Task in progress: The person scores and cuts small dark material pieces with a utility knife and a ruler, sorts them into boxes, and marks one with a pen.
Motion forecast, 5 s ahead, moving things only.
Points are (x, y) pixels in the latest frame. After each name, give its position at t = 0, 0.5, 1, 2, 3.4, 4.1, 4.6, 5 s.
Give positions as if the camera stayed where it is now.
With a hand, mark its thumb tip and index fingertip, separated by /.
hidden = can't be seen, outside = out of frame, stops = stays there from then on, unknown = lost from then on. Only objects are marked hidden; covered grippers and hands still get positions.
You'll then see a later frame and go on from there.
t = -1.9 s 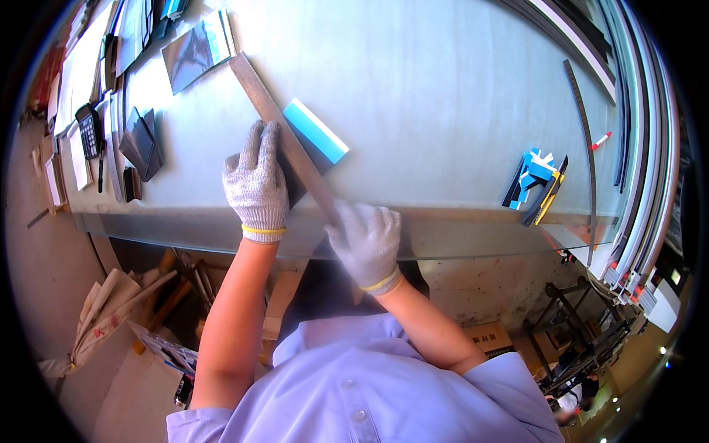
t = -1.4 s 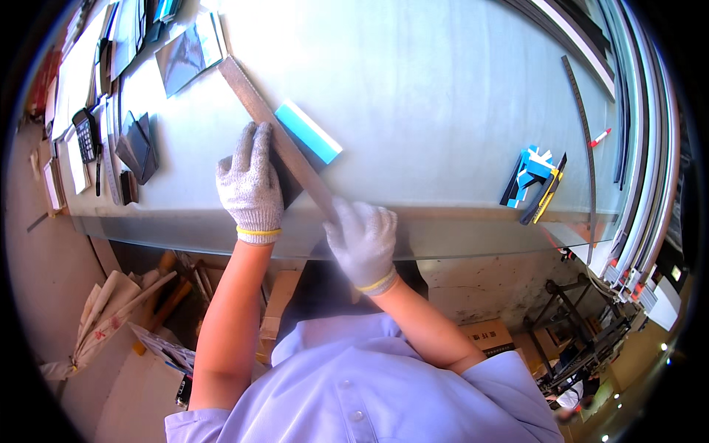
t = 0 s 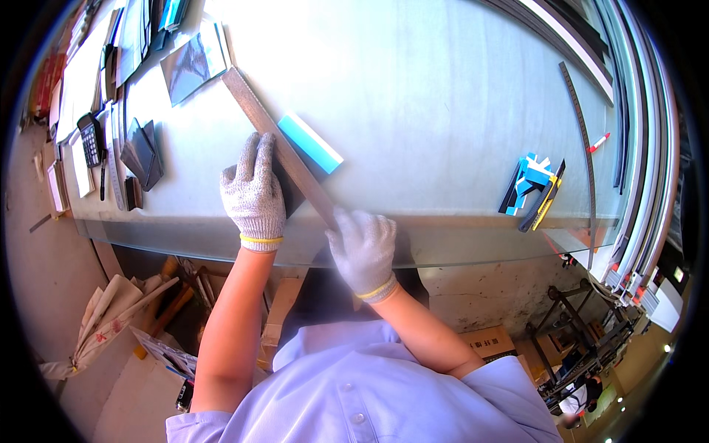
long brown metal ruler: (284, 151) (283, 150) (283, 150) (285, 139) (293, 136) stops
yellow and black utility knife: (548, 197) (548, 197) (548, 197) (551, 195) (343, 236) (336, 231) (310, 192) (289, 160)
stack of dark sheets: (298, 163) (298, 162) (299, 160) (296, 147) (308, 147) stops
bunch of blue and white offcut strips: hidden hidden hidden hidden hidden hidden (361, 182) (411, 202)
left hand: (259, 175)/(267, 135) (260, 175)/(267, 134) (267, 172)/(270, 135) (300, 191)/(261, 119) (311, 188)/(273, 121) (294, 167)/(277, 130) (309, 182)/(274, 125) (310, 178)/(272, 119)
right hand: (333, 232)/(341, 208) (334, 233)/(339, 208) (334, 230)/(340, 206) (527, 196)/(549, 194) (371, 236)/(356, 197) (369, 224)/(354, 185) (368, 235)/(355, 194) (321, 168)/(308, 126)

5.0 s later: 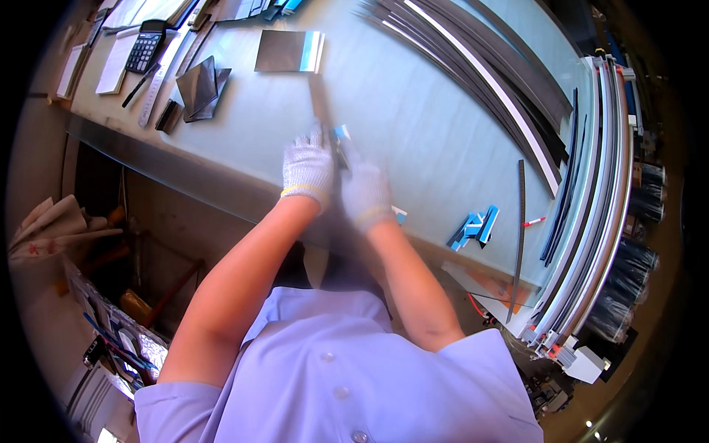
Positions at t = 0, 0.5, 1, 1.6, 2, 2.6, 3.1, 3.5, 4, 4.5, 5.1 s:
long brown metal ruler: (326, 142) (330, 142) (328, 142) (329, 142) (330, 144) (331, 145) (332, 147) (330, 150) (331, 148) (329, 148) (444, 180)
yellow and black utility knife: (342, 155) (347, 141) (362, 187) hidden hidden (350, 183) (340, 143) (441, 206) (496, 259) stops
stack of dark sheets: (333, 157) (338, 158) (336, 159) (337, 159) (336, 160) (336, 161) hidden hidden hidden (309, 162) (308, 213)
bunch of blue and white offcut strips: (397, 215) hidden hidden (374, 198) (379, 195) (405, 207) (405, 207) (405, 207) (411, 196) (455, 202) (455, 202)
left hand: (322, 178)/(320, 124) (322, 181)/(320, 125) (323, 184)/(320, 127) (324, 185)/(320, 127) (322, 184)/(320, 126) (320, 182)/(318, 125) (317, 171)/(319, 126) (319, 188)/(316, 125) (316, 187)/(315, 120) (311, 167)/(305, 134) (299, 224)/(290, 195)
right hand: (345, 172)/(350, 141) (349, 162)/(353, 133) (360, 201)/(361, 168) (362, 223)/(362, 190) (353, 209)/(355, 178) (352, 198)/(353, 166) (346, 158)/(348, 132) (432, 219)/(450, 201) (398, 222)/(409, 199) (341, 198)/(356, 171) (352, 207)/(370, 188)

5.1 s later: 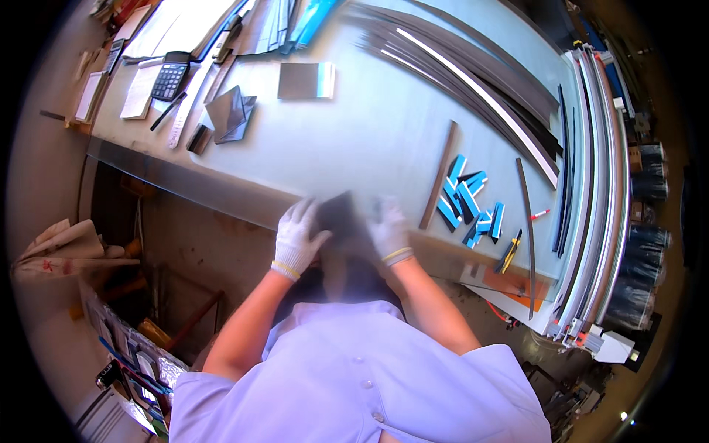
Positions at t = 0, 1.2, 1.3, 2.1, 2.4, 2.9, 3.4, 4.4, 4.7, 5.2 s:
stack of dark sheets: (335, 219) (225, 105) stops
stack of dark sheets: (306, 81) (307, 85) (309, 87) (320, 216) (306, 233) (330, 217) (342, 206) (348, 211) (361, 181) (357, 198)
left hand: (324, 234)/(316, 207) (304, 86)/(297, 64) (310, 92)/(304, 68) (279, 233)/(268, 226) (294, 242)/(298, 236) (323, 225)/(324, 213) (326, 210)/(329, 198) (328, 198)/(334, 191) (333, 190)/(332, 185) (336, 194)/(332, 188)
right hand: (372, 216)/(386, 197) (369, 191)/(377, 192) (368, 190)/(377, 191) (336, 209)/(346, 196) (330, 217)/(336, 201) (325, 229)/(327, 219) (351, 209)/(358, 186) (374, 207)/(365, 200) (354, 212)/(358, 218) (383, 209)/(382, 204)

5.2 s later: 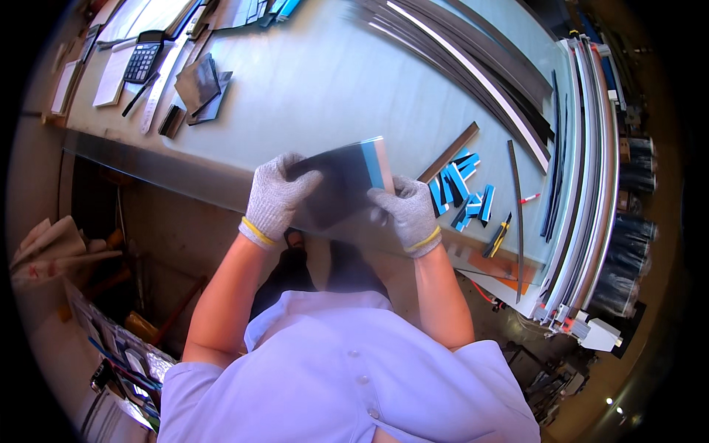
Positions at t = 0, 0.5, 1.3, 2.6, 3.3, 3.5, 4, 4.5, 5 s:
long brown metal ruler: (442, 162) (442, 162) (442, 162) (308, 143) stops
stack of dark sheets: (341, 181) (349, 178) (311, 143) (310, 146) stops
left hand: (318, 176)/(313, 170) (333, 193)/(329, 179) (291, 141)/(289, 138) (285, 144)/(286, 133) (278, 149)/(293, 122) stops
right hand: (370, 192)/(368, 187) (366, 195)/(363, 190) (334, 147)/(341, 145) (331, 203)/(340, 181) (334, 206)/(340, 186) (342, 204)/(339, 189) stops

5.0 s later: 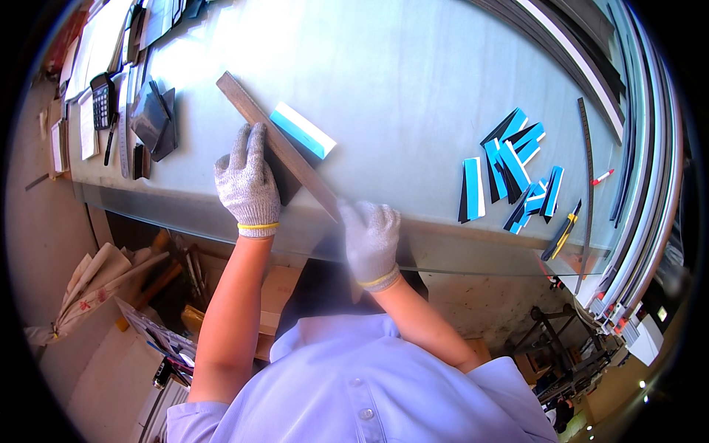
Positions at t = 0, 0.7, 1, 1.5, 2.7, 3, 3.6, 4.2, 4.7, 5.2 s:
yellow and black utility knife: (563, 231) (563, 231) (563, 231) (563, 231) (285, 125) (325, 178) (286, 132) (280, 125) (338, 184) (349, 207)
left hand: (254, 160)/(261, 124) (254, 161)/(261, 124) (269, 155)/(259, 123) (289, 170)/(251, 107) (297, 165)/(257, 110) (297, 170)/(258, 114) (302, 169)/(257, 111) (301, 169)/(257, 111) (288, 164)/(258, 118) (306, 176)/(260, 115)
right hand: (352, 216)/(342, 198) (352, 216)/(342, 198) (352, 214)/(344, 198) (355, 217)/(352, 200) (307, 141)/(290, 105) (341, 191)/(322, 153) (307, 139)/(289, 102) (310, 144)/(290, 104) (356, 198)/(336, 157) (366, 221)/(349, 183)

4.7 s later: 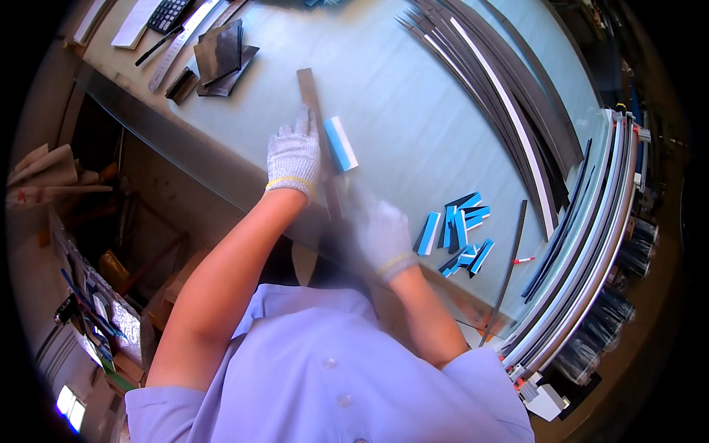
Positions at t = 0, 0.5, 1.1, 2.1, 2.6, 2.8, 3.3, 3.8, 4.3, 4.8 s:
long brown metal ruler: (321, 143) (321, 143) (321, 144) (319, 141) (338, 129) (370, 139) stops
yellow and black utility knife: (352, 193) (347, 212) (345, 203) (420, 192) (423, 207) stops
stack of dark sheets: (323, 150) (323, 150) (323, 151) (316, 153) (292, 171) (283, 193) (219, 97) hidden hidden hidden
loose pile of dark square pieces: (225, 63) (225, 63) (225, 63) (225, 63) (225, 63) (225, 63) (225, 63) (246, 64) (252, 138) (229, 171)
left hand: (307, 161)/(305, 115) (314, 177)/(307, 113) (314, 174)/(307, 113) (313, 169)/(306, 112) (293, 197)/(292, 154) (258, 210)/(246, 186) (206, 120)/(211, 117) (251, 69)/(240, 34) (218, 172)/(199, 155) (225, 194)/(220, 177)
right hand: (355, 208)/(356, 174) (351, 228)/(351, 195) (347, 218)/(349, 186) (398, 204)/(414, 181) (354, 184)/(367, 168) (302, 195)/(315, 177) (290, 167)/(301, 163) (288, 124)/(309, 117) (270, 132)/(283, 107) (240, 177)/(256, 126)

